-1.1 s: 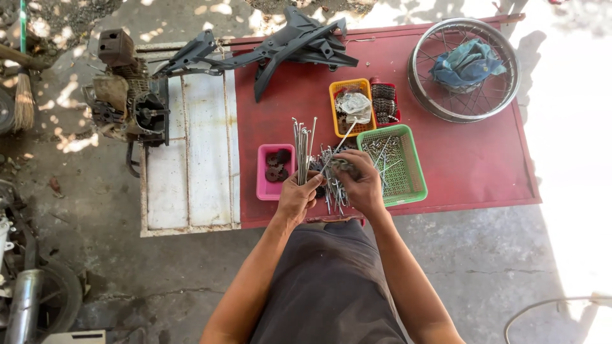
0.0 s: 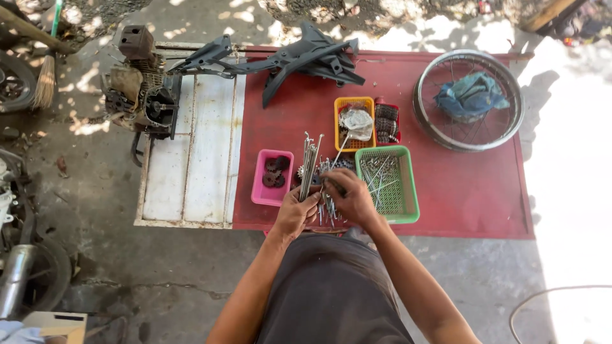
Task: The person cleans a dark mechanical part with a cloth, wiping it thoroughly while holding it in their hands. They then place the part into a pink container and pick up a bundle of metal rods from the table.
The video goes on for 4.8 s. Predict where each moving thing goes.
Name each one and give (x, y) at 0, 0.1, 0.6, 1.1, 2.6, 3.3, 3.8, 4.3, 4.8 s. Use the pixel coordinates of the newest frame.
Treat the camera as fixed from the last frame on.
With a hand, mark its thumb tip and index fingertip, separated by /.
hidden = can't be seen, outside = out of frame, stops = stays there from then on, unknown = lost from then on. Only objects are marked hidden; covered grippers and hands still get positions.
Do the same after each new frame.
bundle of metal spokes: (309, 167) (302, 167) (301, 170) (337, 176) (306, 169) (341, 176) (335, 170) (308, 164) (302, 162)
small dirty grey rag: (332, 183) (331, 174) (308, 193) (367, 171) (348, 169) (372, 160) (358, 184) (340, 169) (319, 189)
left hand: (320, 195)/(323, 190) (311, 195)/(315, 190) (296, 198)/(302, 199) (331, 201)/(336, 201) (296, 196)/(306, 195) (334, 197)/(339, 203) (345, 197)/(343, 198) (315, 196)/(314, 193) (299, 192)/(302, 194)
right hand: (324, 184)/(322, 175) (327, 172)/(321, 163) (301, 189)/(298, 181) (356, 169)/(354, 160) (340, 163)/(346, 155) (363, 157)/(364, 147) (345, 189)/(346, 178) (343, 149)/(352, 142) (316, 171)/(321, 163)

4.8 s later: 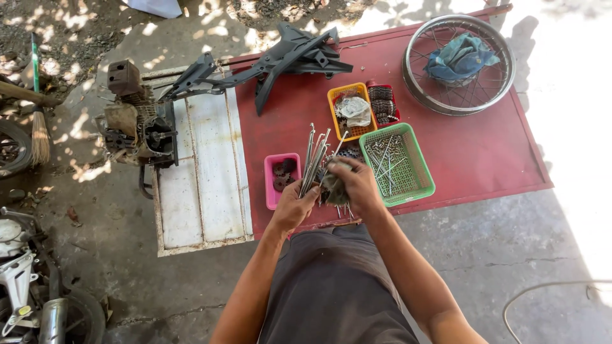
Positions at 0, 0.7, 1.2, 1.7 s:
bundle of metal spokes: (313, 161) (331, 153) (332, 157) (329, 167)
small dirty grey rag: (335, 184) (362, 162) (349, 174) (362, 157)
left hand: (316, 191)/(319, 193) (360, 179)/(352, 177) (339, 184)/(342, 187) (335, 194)/(335, 191)
right hand: (329, 167)/(331, 159) (352, 156)/(359, 150) (338, 170)/(344, 167) (359, 142)/(367, 143)

